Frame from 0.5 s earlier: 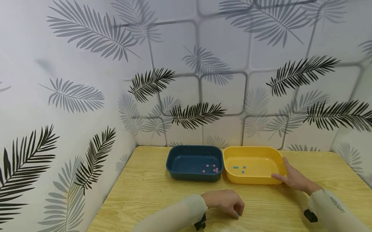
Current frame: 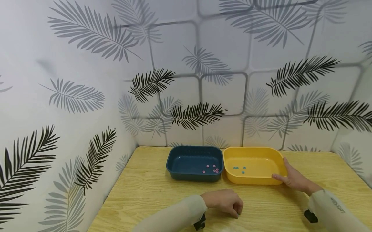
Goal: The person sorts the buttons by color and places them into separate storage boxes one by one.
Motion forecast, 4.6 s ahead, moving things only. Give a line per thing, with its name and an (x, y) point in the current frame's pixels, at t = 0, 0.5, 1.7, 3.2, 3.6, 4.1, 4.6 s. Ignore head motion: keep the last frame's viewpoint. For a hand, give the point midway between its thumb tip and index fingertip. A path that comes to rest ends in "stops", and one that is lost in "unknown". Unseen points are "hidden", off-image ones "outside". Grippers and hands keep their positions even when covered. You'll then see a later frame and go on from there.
small blue button: hidden hidden hidden (248, 181) (248, 173) (250, 170) (251, 170)
left hand: (235, 208) (235, 208) (235, 208) (244, 176) (245, 169) (246, 166) (248, 166)

